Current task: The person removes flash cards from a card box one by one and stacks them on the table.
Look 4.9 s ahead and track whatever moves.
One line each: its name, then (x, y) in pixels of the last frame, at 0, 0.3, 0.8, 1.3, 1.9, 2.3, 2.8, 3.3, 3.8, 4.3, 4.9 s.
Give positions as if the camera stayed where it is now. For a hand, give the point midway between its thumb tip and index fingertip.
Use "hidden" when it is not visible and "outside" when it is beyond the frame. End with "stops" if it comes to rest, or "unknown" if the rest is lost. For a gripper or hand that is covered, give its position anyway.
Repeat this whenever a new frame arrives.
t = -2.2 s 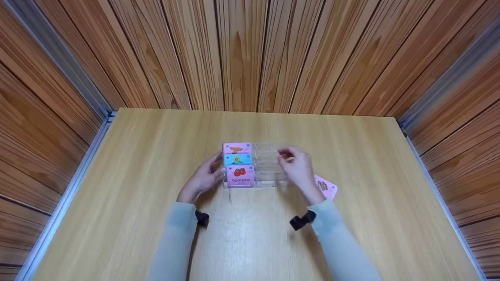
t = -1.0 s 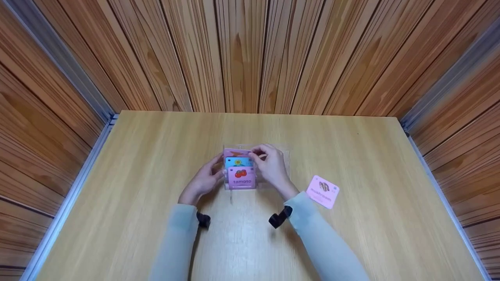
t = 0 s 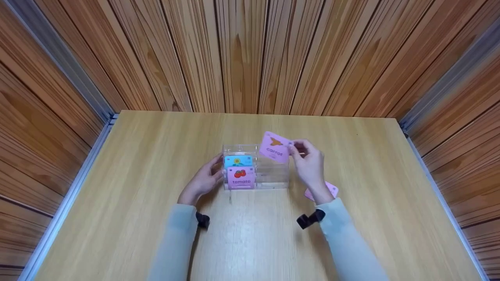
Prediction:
pink carrot flash card: (275, 147) (290, 153) (311, 169) (322, 184) (320, 191) (319, 191) (318, 191) (323, 192) stops
right hand: (294, 145) (308, 151) (330, 167) (341, 181) (340, 189) (340, 190) (341, 187) (331, 180) (309, 168) (277, 163) (255, 163)

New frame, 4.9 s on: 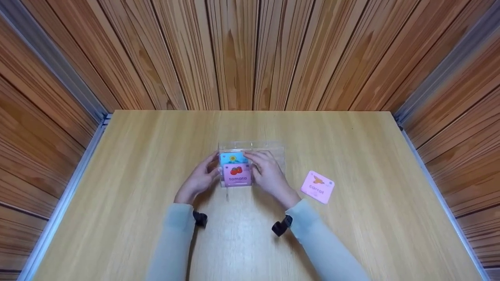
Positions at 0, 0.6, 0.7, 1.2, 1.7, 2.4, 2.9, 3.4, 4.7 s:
blue sunflower flash card: (234, 158) (237, 161) (238, 161) (246, 155) (271, 156) (309, 171) (318, 183) (317, 186) (318, 189)
right hand: (251, 160) (253, 162) (254, 161) (265, 153) (290, 152) (326, 166) (336, 176) (333, 180) (300, 170)

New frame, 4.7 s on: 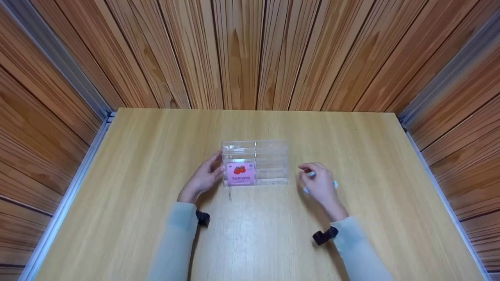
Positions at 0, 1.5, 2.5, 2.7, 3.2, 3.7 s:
pink tomato flash card: (241, 173) (238, 178) (265, 166) (277, 167) (307, 174) (322, 183)
right hand: (304, 170) (251, 174) (283, 163) (294, 163) (326, 170) (342, 178)

